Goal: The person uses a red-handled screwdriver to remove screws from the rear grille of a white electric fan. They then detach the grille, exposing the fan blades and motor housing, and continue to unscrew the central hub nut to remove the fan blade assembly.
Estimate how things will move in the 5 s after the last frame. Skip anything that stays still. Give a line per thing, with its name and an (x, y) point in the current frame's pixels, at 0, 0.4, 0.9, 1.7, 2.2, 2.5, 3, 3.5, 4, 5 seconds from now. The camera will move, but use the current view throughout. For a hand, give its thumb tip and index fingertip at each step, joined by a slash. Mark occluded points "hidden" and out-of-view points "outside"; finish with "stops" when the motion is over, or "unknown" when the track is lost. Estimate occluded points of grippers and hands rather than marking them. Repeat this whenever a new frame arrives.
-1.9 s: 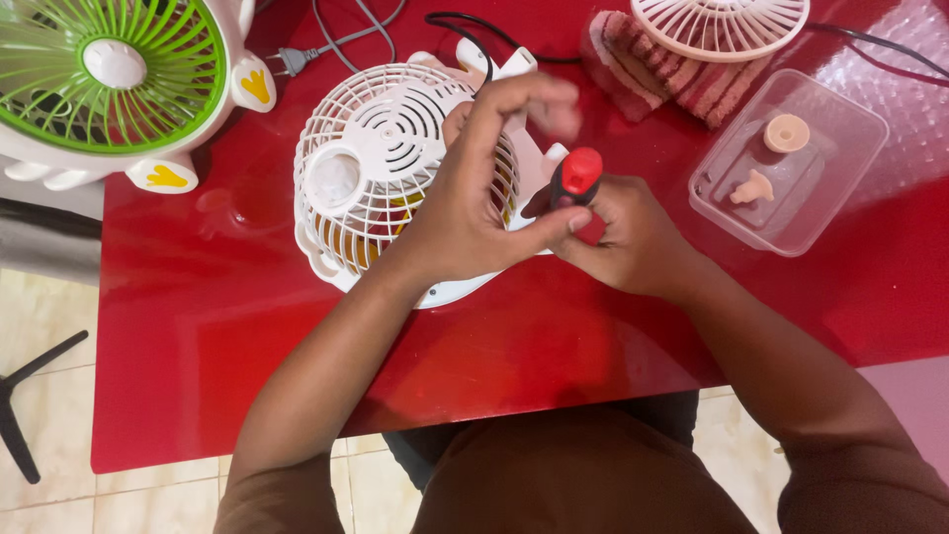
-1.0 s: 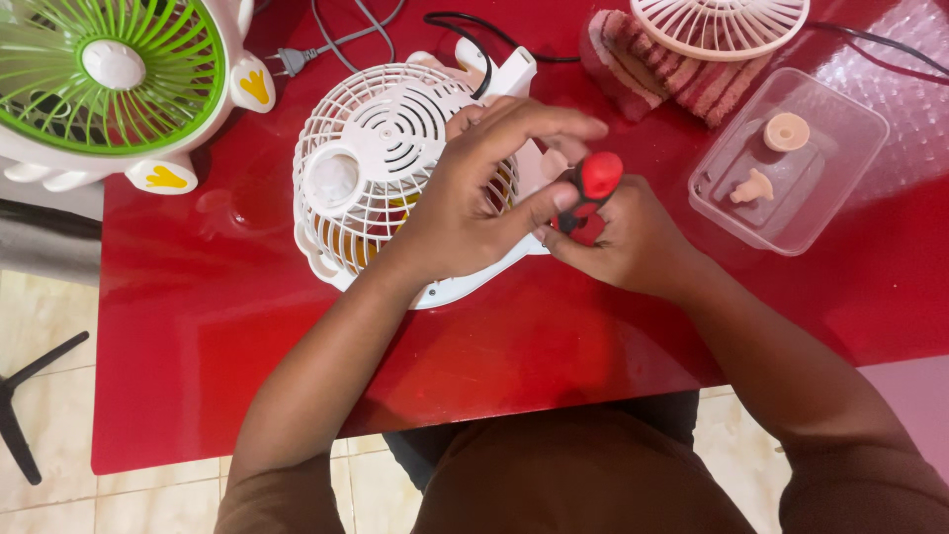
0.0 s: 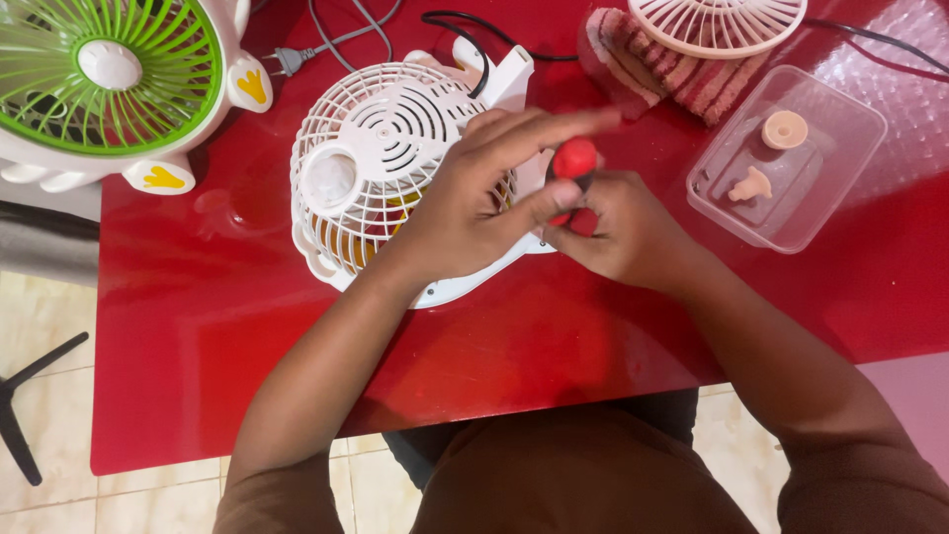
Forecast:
red and black screwdriver: (571, 175) (553, 171) (560, 181) (551, 175) (487, 138) (474, 151) (309, 138) (348, 147) (347, 143) (318, 175)
white electric fan with yellow blades: (409, 181) (409, 181) (409, 181) (409, 181) (409, 181) (409, 181) (414, 185) (414, 186) (415, 187) (423, 217)
left hand: (585, 203)/(598, 123) (562, 149)/(597, 96) (574, 215)/(595, 147) (570, 183)/(574, 128) (482, 102)/(471, 58) (460, 107)/(486, 64) (325, 70)/(322, 39) (373, 120)/(353, 103) (378, 116)/(356, 95) (344, 123)/(317, 102)
right hand: (543, 232)/(537, 216) (555, 251)/(559, 231) (551, 250)/(559, 229) (557, 254)/(559, 232) (704, 138)/(714, 119) (716, 108)/(724, 98) (525, 284)/(539, 261) (560, 243)/(582, 183) (549, 240)/(562, 129) (507, 278)/(508, 164)

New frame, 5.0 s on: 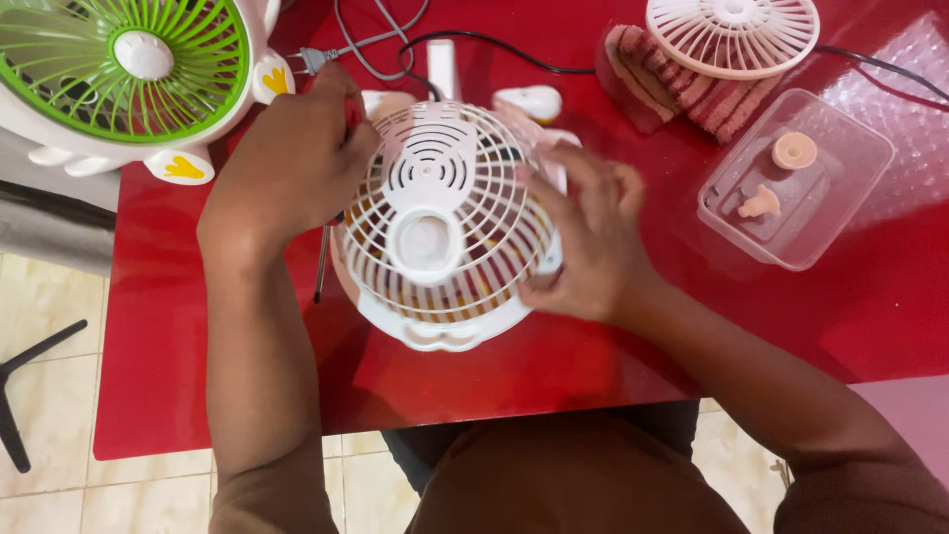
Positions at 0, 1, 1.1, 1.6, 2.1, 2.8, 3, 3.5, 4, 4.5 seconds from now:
red and black screwdriver: (341, 171) (381, 156) (390, 152) (527, 198) (539, 205) (541, 205) (541, 208) (539, 204) (534, 206) (549, 217)
white electric fan with yellow blades: (442, 217) (494, 160) (495, 159) (495, 153) (497, 152) stops
left hand: (370, 122)/(345, 101) (407, 109)/(384, 88) (411, 114)/(387, 97) (560, 201)/(539, 164) (578, 227)/(558, 184) (581, 226)/(562, 183) (543, 208)/(558, 190) (539, 204)/(564, 170) (557, 243)/(534, 189) (551, 241)/(562, 202)
right hand: (517, 281)/(526, 169) (594, 202)/(586, 125) (589, 201)/(591, 130) (547, 272)/(552, 199) (541, 252)/(549, 227) (537, 249)/(545, 223) (538, 251)/(540, 216) (532, 252)/(546, 208) (533, 256)/(544, 208) (532, 262)/(546, 215)

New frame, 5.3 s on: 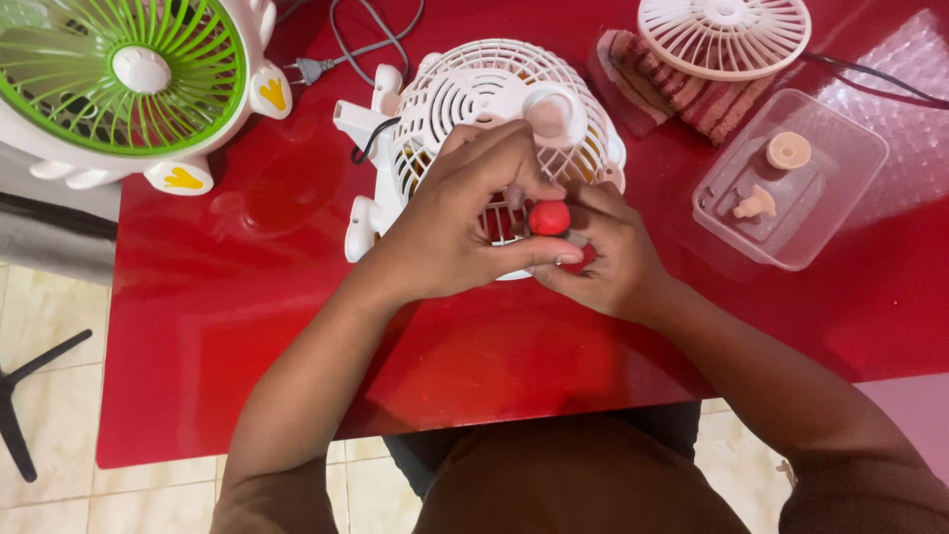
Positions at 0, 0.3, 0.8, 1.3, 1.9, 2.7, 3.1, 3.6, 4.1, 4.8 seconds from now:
red and black screwdriver: (547, 223) (549, 222) (549, 225) (562, 231) (550, 221) (554, 221) (554, 225) (544, 218) (529, 216) (536, 211)
left hand: (568, 263)/(534, 206) (561, 251)/(574, 202) (581, 258)/(566, 205) (568, 242)/(564, 208) (554, 255)/(571, 182) (567, 256)/(567, 196) (556, 253)/(568, 210) (571, 262)/(563, 191) (566, 251)/(559, 194) (558, 254)/(547, 144)
right hand: (536, 269)/(536, 223) (529, 266)/(537, 226) (531, 269)/(536, 233) (531, 269)/(540, 236) (538, 268)/(542, 238) (537, 269)/(535, 245) (532, 267)/(539, 238) (548, 259)/(540, 226) (534, 264)/(530, 222) (536, 255)/(547, 237)

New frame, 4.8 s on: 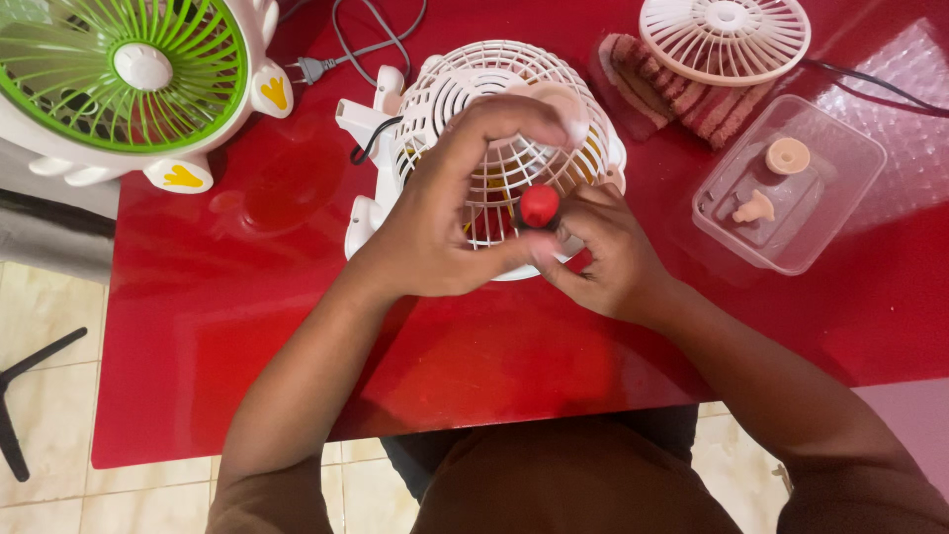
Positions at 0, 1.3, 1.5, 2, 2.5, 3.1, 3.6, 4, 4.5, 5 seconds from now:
red and black screwdriver: (538, 211) (558, 213) (559, 213) (563, 210) (564, 213) (545, 214) (550, 212) (560, 210) (559, 209) (539, 207)
left hand: (559, 254)/(549, 144) (567, 253)/(552, 142) (561, 250)/(552, 130) (560, 236)/(536, 132) (558, 239)/(547, 141) (564, 262)/(547, 132) (556, 254)/(560, 133) (558, 250)/(568, 186) (550, 247)/(566, 185) (552, 255)/(560, 190)

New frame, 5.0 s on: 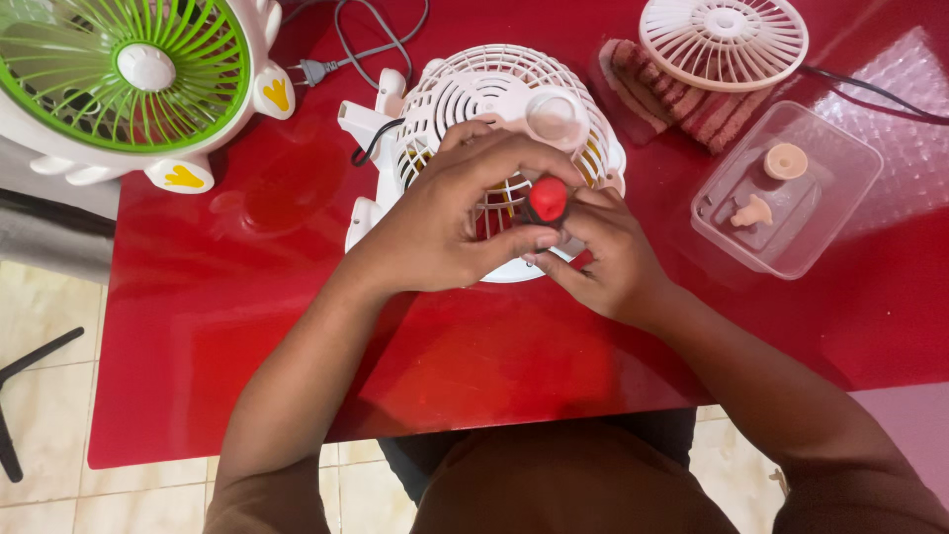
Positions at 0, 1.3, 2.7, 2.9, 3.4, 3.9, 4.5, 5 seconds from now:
red and black screwdriver: (546, 206) (486, 189) (486, 197) (491, 198) (484, 195) (476, 199) (460, 196) (478, 188)
white electric fan with yellow blades: (501, 162) (500, 139) (523, 135) (525, 135) (529, 131) stops
left hand: (558, 254)/(568, 189) (525, 217)/(511, 141) (495, 234)/(488, 203) (501, 235)/(492, 205) (504, 226)/(483, 203) (502, 233)/(481, 207) (497, 230)/(473, 178) (477, 230)/(479, 173)
right hand: (535, 261)/(542, 234) (492, 250)/(496, 229) (484, 246)/(485, 232) (483, 244)/(482, 233) (487, 243)/(479, 230) (484, 247)/(476, 233) stops

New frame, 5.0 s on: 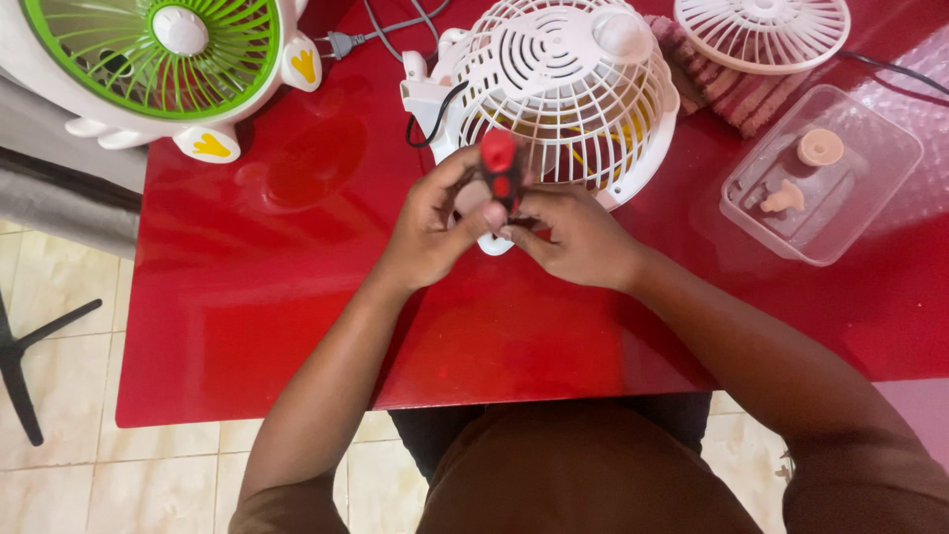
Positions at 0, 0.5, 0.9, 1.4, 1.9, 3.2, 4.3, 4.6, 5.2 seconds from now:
red and black screwdriver: (500, 171) (485, 182) (516, 170) (490, 177) (511, 205) (502, 160) (405, 145) stops
left hand: (499, 213)/(502, 155) (524, 220)/(479, 153) (501, 218)/(477, 143) (499, 219)/(464, 126) (494, 207)/(486, 130) (512, 205)/(484, 137) (450, 177)/(431, 130) stops
right hand: (505, 236)/(495, 215) (505, 236)/(496, 222) (503, 236)/(495, 215) (505, 236)/(495, 217) (508, 242)/(496, 225) (506, 233)/(500, 221) (508, 252)/(500, 232) (510, 243)/(514, 236) (664, 93)/(673, 94)

